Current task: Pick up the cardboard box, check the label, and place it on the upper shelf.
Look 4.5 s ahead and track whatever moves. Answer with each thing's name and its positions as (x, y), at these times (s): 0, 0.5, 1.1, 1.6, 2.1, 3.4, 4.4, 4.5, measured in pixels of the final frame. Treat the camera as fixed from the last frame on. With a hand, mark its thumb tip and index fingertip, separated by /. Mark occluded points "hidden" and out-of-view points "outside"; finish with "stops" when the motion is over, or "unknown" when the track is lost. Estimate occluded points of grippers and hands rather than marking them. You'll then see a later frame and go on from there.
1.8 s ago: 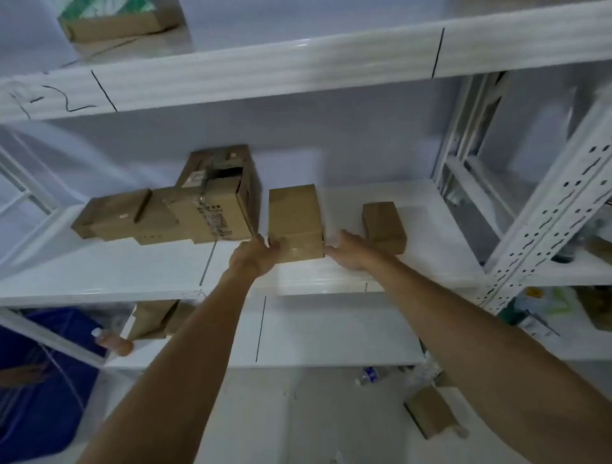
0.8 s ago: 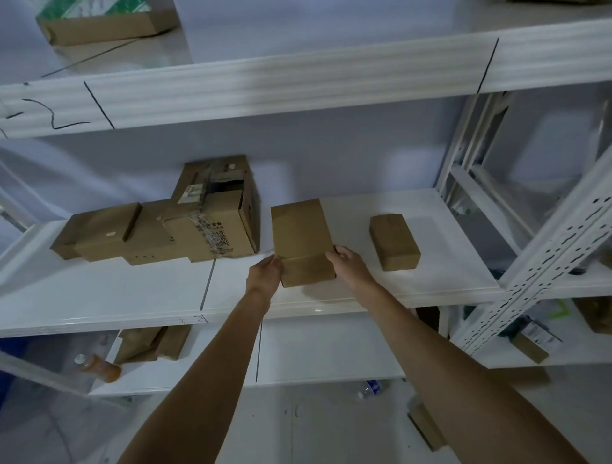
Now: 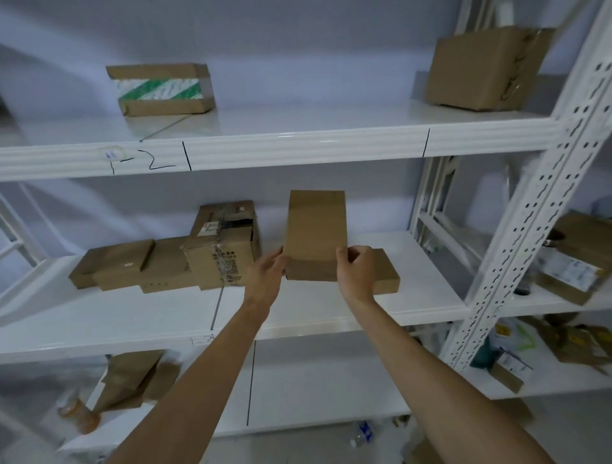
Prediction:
medium cardboard box with shipping label: (317, 235) (325, 230) (334, 232) (331, 233) (328, 233) (330, 242) (326, 239) (328, 246)
left hand: (289, 255)/(296, 253) (293, 274)/(292, 253) (300, 262)/(305, 256) (313, 265)/(283, 252) (328, 264)/(313, 252) (311, 263)/(282, 255) (323, 259)/(292, 267) (299, 248)/(286, 258)
right hand: (338, 247)/(341, 260) (347, 268)/(351, 247) (341, 246)/(359, 246) (354, 246)/(357, 246) (329, 254)/(348, 245) (345, 264)/(344, 256) (346, 250)/(347, 253) (359, 246)/(354, 252)

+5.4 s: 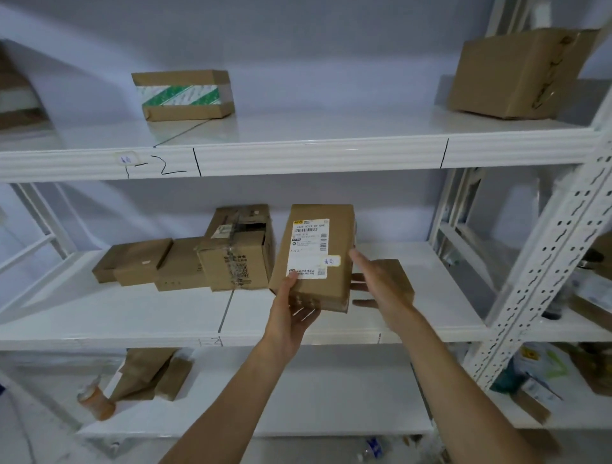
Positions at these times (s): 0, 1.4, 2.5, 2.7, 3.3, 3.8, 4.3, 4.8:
medium cardboard box with shipping label: (315, 256) (334, 262) (311, 265) (310, 262) (331, 265) (349, 256) (358, 256) (349, 258)
left hand: (303, 276)/(306, 278) (305, 294)/(303, 287) (275, 293)/(302, 290) (276, 291)/(299, 293) (294, 289)/(304, 287) (304, 289)/(303, 278) (299, 299)/(303, 282) (298, 291)/(303, 282)
right hand: (347, 250)/(350, 264) (358, 288)/(355, 277) (307, 310)/(346, 274) (317, 307)/(346, 273) (355, 303)/(364, 272) (383, 295)/(379, 269) (392, 308)/(387, 276) (380, 299)/(374, 275)

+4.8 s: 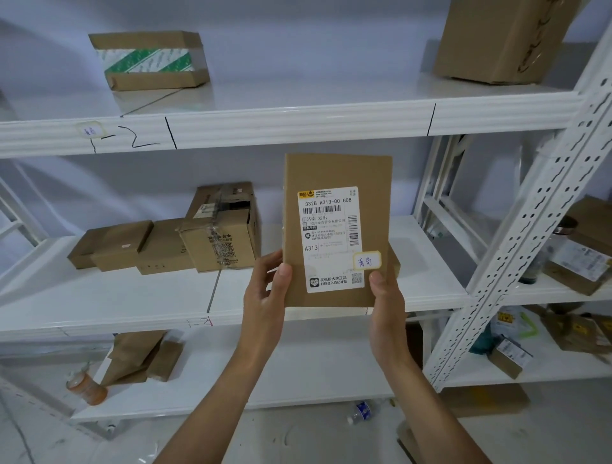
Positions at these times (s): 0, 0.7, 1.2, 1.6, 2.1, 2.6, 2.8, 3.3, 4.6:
medium cardboard box with shipping label: (337, 230) (309, 235) (275, 228) (235, 232) (186, 251) (144, 244) (135, 240) (112, 185) (153, 83)
left hand: (286, 265)/(291, 257) (264, 258)/(276, 258) (207, 267)/(234, 269) (145, 291)/(179, 295) (44, 331)/(84, 307) outside outside outside (30, 93)/(27, 59)
right hand: (369, 269)/(362, 246) (329, 258)/(326, 246) (285, 261)/(292, 239) (240, 277)/(241, 251) (152, 317)/(170, 286) (36, 322)/(61, 293) outside/(12, 296) outside (100, 69)/(116, 49)

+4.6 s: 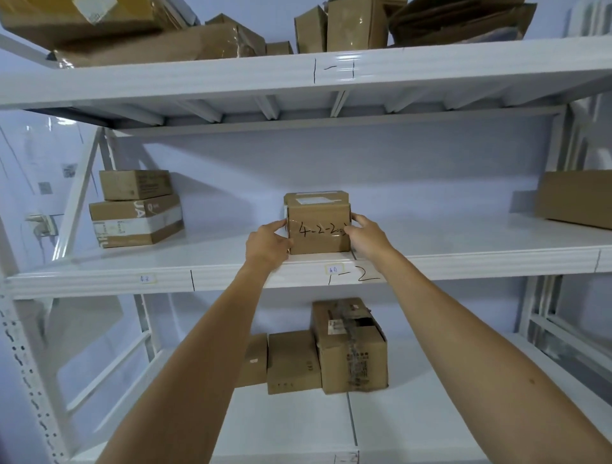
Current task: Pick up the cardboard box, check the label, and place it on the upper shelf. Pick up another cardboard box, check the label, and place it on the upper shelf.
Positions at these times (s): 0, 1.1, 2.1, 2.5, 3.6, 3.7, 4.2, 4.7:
medium cardboard box with shipping label: (318, 225) (332, 224) stops
small cardboard box with shipping label: (518, 381) (518, 381) (518, 381) (518, 381) (517, 380) (518, 380) (524, 392) (531, 391)
left hand: (288, 242)/(284, 220) (334, 320)/(338, 311) (583, 416)/(566, 409) (543, 403)/(531, 401) (540, 390)/(509, 385) (533, 390)/(517, 395) (544, 406)/(541, 416) (548, 404)/(555, 417)
right hand: (347, 229)/(347, 214) (433, 331)/(425, 336) outside outside (539, 400)/(534, 391) (548, 398)/(545, 390) (565, 406)/(562, 411) (561, 380)/(558, 387)

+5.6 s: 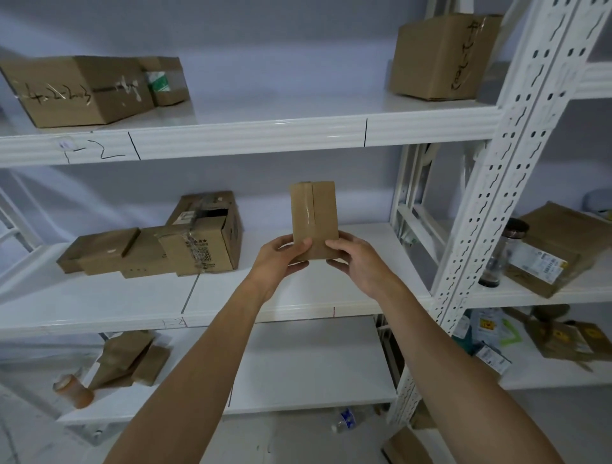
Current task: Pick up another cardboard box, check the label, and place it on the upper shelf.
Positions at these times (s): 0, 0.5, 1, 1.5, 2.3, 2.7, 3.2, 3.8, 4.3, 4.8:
small cardboard box with shipping label: (315, 220) (314, 226) (334, 221) (308, 227) (326, 219) (315, 224) (317, 220) (313, 216) (313, 219) (320, 216)
left hand: (309, 241)/(302, 238) (314, 245)/(296, 237) (320, 238)/(307, 234) (327, 256)/(297, 244) (309, 255)/(311, 247) (301, 260)/(304, 251) (315, 247)/(297, 243) (293, 250)/(303, 245) (294, 248)/(301, 237) (299, 244)/(302, 235)
right hand: (326, 244)/(320, 234) (312, 244)/(335, 216) (338, 226)/(341, 220) (311, 242)/(323, 230) (337, 232)/(334, 223) (333, 242)/(333, 223) (337, 246)/(328, 238) (312, 243)/(332, 228) (320, 246)/(327, 231) (333, 242)/(334, 229)

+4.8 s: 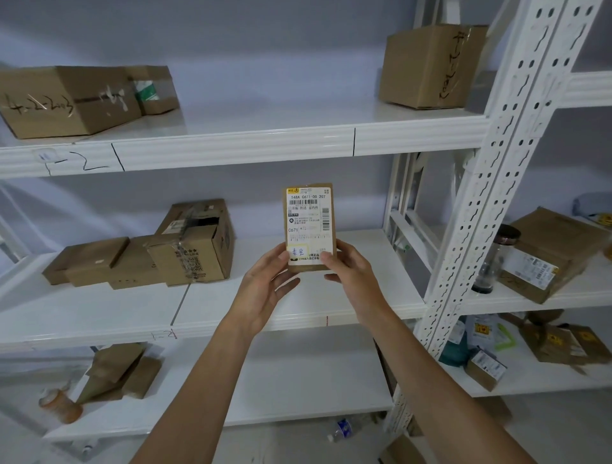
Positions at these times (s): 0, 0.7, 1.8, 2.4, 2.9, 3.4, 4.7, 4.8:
small cardboard box with shipping label: (310, 227) (313, 216) (297, 237) (261, 244) (184, 244) outside outside outside
left hand: (288, 255)/(292, 246) (292, 257)/(292, 238) (276, 265)/(284, 256) (240, 274)/(253, 266) (152, 280)/(173, 272) outside outside outside
right hand: (322, 253)/(324, 239) (333, 258)/(337, 234) (308, 265)/(311, 250) (273, 270)/(282, 256) (197, 277)/(208, 260) outside/(23, 252) outside outside

